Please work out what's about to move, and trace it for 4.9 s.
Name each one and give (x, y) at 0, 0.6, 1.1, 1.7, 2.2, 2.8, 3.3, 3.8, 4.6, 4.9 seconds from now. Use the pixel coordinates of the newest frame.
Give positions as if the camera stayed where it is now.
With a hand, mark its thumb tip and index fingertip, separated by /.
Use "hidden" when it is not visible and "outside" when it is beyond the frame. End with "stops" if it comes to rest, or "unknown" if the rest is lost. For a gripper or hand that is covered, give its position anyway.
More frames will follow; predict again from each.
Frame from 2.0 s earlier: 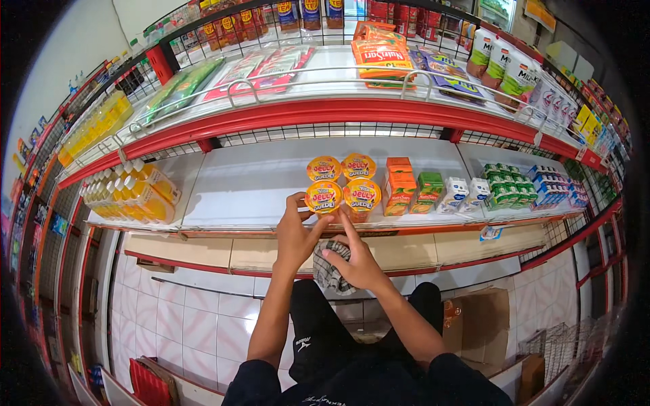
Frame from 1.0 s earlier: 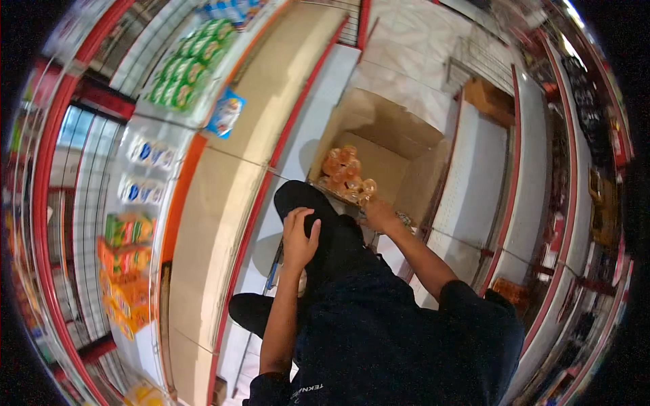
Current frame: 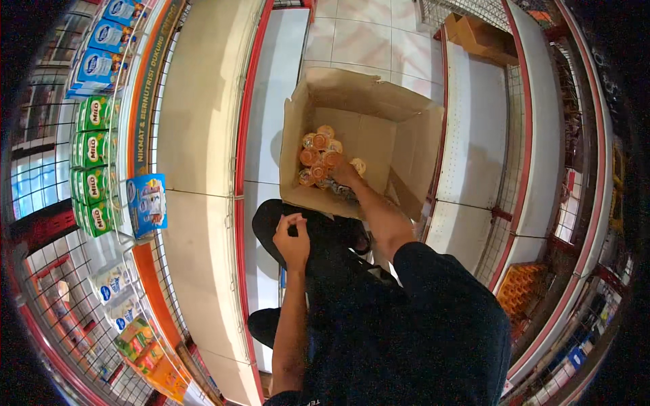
grey checked cloth: (343, 190) (341, 186) (348, 198) (273, 278) (216, 358) (220, 371) (223, 367) (210, 364) (231, 385) (239, 378)
orange jelly drink cup: (332, 160) (335, 164) (324, 177) (254, 297) (235, 341) (226, 355) (220, 371) (225, 379) (223, 373) (222, 381)
left hand: (299, 216)/(299, 216) (299, 215)/(300, 216) (305, 212)/(301, 210) (232, 302)/(237, 277) (228, 352)/(222, 331) (229, 362)/(220, 350) (221, 383)/(213, 366) (232, 392)/(212, 370) (223, 378)/(214, 370) (225, 384)/(214, 378)
right hand: (330, 170)/(335, 153) (331, 174)/(337, 163) (338, 201)/(336, 185) (262, 275)/(253, 258) (239, 366)/(217, 360) (231, 376)/(213, 364) (239, 375)/(216, 362) (219, 371)/(199, 351) (247, 386)/(219, 384) (244, 381)/(220, 370)

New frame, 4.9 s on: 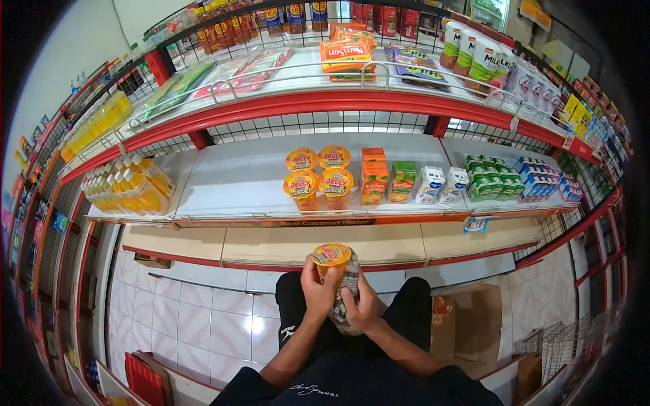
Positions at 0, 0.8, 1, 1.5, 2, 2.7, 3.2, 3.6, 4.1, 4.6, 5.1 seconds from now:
grey checked cloth: (348, 284) (344, 269) (345, 261) (341, 250) (352, 265) (345, 254) (361, 260) (349, 267) (347, 264) (346, 272) (357, 276)
orange jelly drink cup: (331, 262) (323, 261) (320, 266) (317, 257) (329, 255) (323, 248) (335, 263) (332, 270) (325, 259) (321, 262) (323, 252)
left hand: (337, 267)/(324, 250) (309, 263)/(315, 251) (322, 268)/(328, 258) (302, 264)/(317, 248) (313, 262)/(324, 249) (319, 257)/(325, 249) (329, 271)/(324, 248) (340, 280)/(326, 258) (317, 263)/(323, 253) (294, 252)/(320, 243) (298, 253)/(315, 242)
right hand: (346, 290)/(354, 263) (344, 283)/(350, 258) (346, 273)/(348, 256) (334, 282)/(337, 255) (350, 270)/(356, 253) (335, 280)/(341, 251) (368, 270)/(368, 252) (352, 273)/(353, 250) (340, 281)/(347, 254) (341, 291)/(342, 272) (355, 277)/(362, 264)

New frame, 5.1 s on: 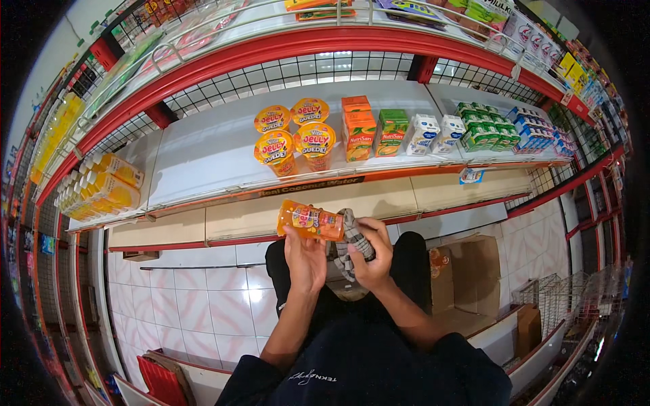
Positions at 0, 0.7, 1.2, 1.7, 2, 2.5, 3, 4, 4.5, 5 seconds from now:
grey checked cloth: (351, 244) (338, 225) (309, 221) (289, 259) (269, 230) (271, 233) (282, 253) (441, 288) (414, 290) (403, 281)
orange jelly drink cup: (310, 221) (319, 226) (278, 207) (232, 186) (239, 154) (247, 146) (240, 136) stops
left hand: (283, 226)/(299, 210) (300, 231)/(314, 215) (311, 249)/(293, 216) (251, 205)/(227, 170) (248, 170)/(235, 141) (252, 170)/(243, 154) (230, 170)/(220, 157) (437, 277)/(438, 267) (432, 275)/(430, 272) (432, 273)/(429, 271)
right hand: (350, 245)/(355, 230) (338, 243)/(337, 213) (315, 257)/(297, 241) (270, 230)/(269, 183) (247, 198)/(258, 156) (246, 201)/(261, 164) (267, 235)/(262, 208) (455, 289)/(454, 287) (422, 272)/(426, 271) (408, 269)/(415, 264)

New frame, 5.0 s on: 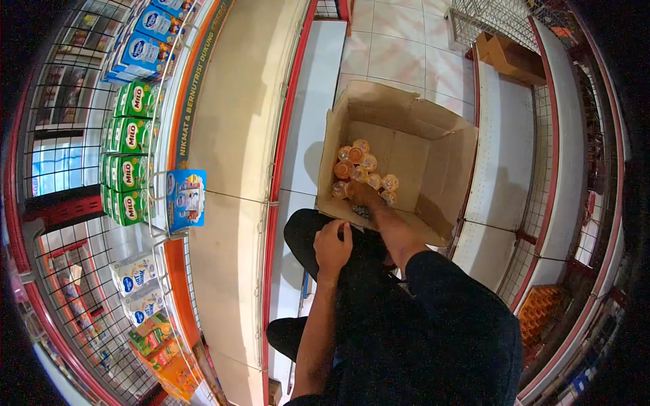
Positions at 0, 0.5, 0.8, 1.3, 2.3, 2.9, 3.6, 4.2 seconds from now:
grey checked cloth: (361, 210) (378, 223) (363, 275) (277, 328) (244, 398) (252, 374) outside outside
orange jelly drink cup: (352, 189) (350, 193) (311, 241) (273, 319) (235, 372) (241, 382) (246, 393) (251, 401)
left hand: (347, 224)/(344, 223) (344, 219)/(342, 213) (300, 245)/(299, 229) (262, 332)/(255, 309) (236, 385)/(227, 365) (245, 390)/(233, 375) (256, 403)/(236, 383) outside/(244, 394)
right hand: (349, 200)/(348, 184) (365, 217)/(361, 206) (346, 274)/(332, 262) (263, 334)/(264, 317) (260, 401)/(245, 403) (238, 371)/(225, 360) outside/(228, 403) outside/(243, 405)

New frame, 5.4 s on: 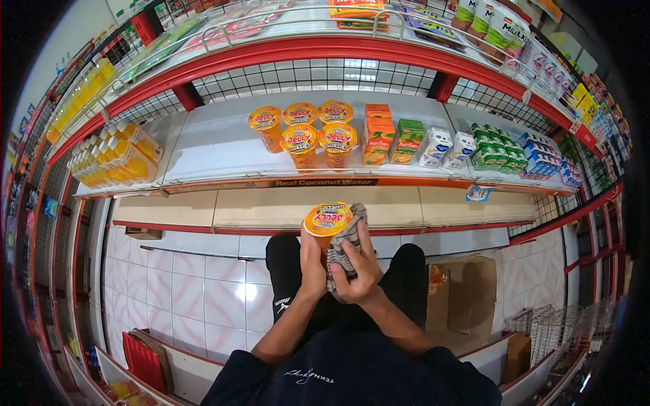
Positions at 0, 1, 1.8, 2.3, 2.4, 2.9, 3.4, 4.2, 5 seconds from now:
grey checked cloth: (345, 252) (338, 248) (320, 238) (316, 240) (315, 240) (312, 233) (309, 242) (311, 219) (279, 219)
orange jelly drink cup: (328, 227) (321, 234) (306, 220) (302, 221) (305, 221) (298, 220) (293, 225) (292, 222) (269, 155)
left hand: (314, 235)/(315, 217) (327, 253)/(318, 215) (292, 229)/(292, 209) (292, 228)/(294, 214) (295, 230)/(298, 218) (285, 226)/(294, 214) (263, 217)/(283, 205) (298, 224)/(287, 208) (267, 174)/(243, 133)
right hand: (342, 261)/(352, 235) (341, 240)/(340, 214) (318, 252)/(319, 219) (317, 253)/(318, 222) (318, 253)/(316, 222) (310, 250)/(301, 223) (315, 236)/(306, 217) (302, 237)/(301, 211) (270, 207)/(285, 163)

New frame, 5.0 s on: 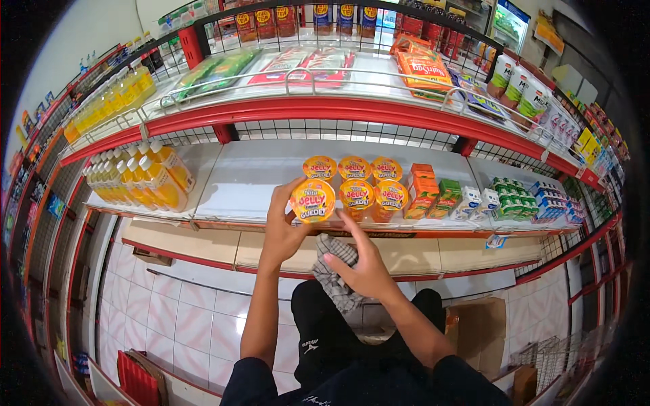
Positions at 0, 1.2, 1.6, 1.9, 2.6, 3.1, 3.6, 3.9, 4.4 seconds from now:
grey checked cloth: (336, 270) (378, 302) (436, 324) (456, 345) (423, 334) (418, 321) (452, 338) (464, 343) (476, 330)
orange jelly drink cup: hidden hidden hidden hidden (439, 315) (433, 315) (460, 320) (462, 315) (454, 294)
left hand: (323, 225)/(302, 182) (374, 291)/(366, 274) (437, 317)/(439, 306) (451, 333)/(456, 323) (446, 328)/(445, 326) (445, 323)/(443, 321) (448, 323)/(446, 319) (460, 307)/(457, 308) (450, 285)/(454, 280)
right hand: (329, 258)/(344, 216) (383, 287)/(383, 281) (439, 321)/(439, 318) (464, 344)/(471, 341) (431, 321)/(434, 321) (426, 317)/(433, 315) (448, 333)/(454, 328) (451, 338)/(459, 327) (487, 317)/(491, 315)

